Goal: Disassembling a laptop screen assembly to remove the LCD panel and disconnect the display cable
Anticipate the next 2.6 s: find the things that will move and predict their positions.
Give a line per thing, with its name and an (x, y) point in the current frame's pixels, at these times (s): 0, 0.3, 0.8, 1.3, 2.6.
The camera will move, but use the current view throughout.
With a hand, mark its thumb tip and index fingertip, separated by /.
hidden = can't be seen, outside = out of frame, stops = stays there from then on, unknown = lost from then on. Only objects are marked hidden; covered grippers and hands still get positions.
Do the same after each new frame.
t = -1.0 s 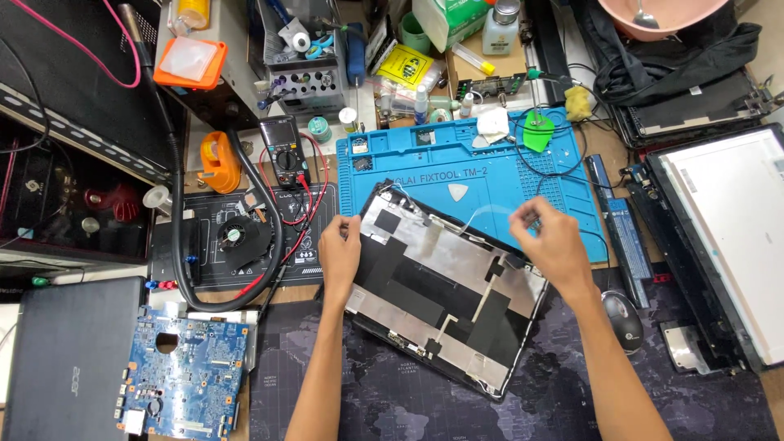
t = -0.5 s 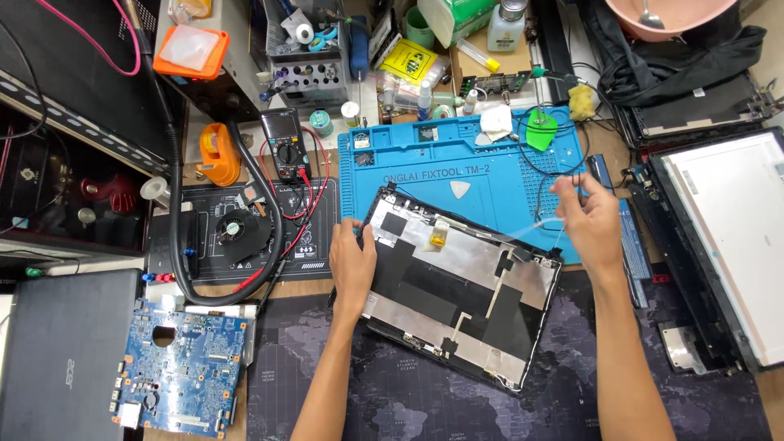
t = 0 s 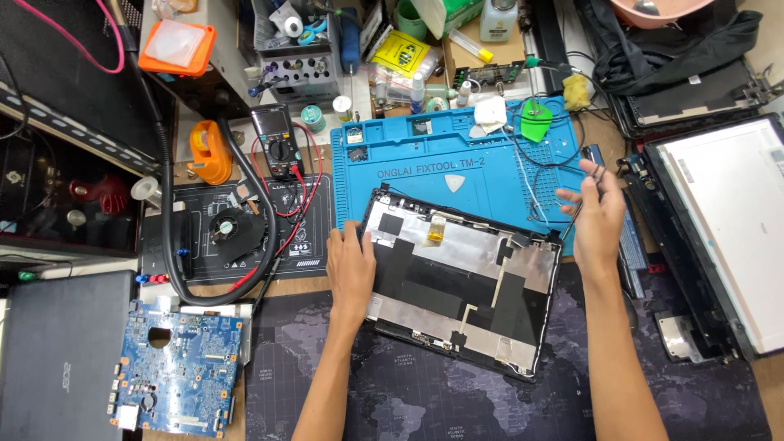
laptop screen back cover: (456, 281) (451, 271) (419, 215) (420, 214) (419, 262)
dark metal tweezers: (578, 211) (558, 201) (498, 233) (540, 232) (496, 196)
left hand: (366, 236)/(360, 227) (351, 230)/(353, 223) (323, 205)/(322, 197) (316, 204)/(318, 194) (360, 249)/(350, 232)
right hand: (590, 182)/(581, 164) (565, 202)/(547, 191) (507, 247)/(497, 232) (522, 238)/(525, 230) (466, 205)/(473, 206)

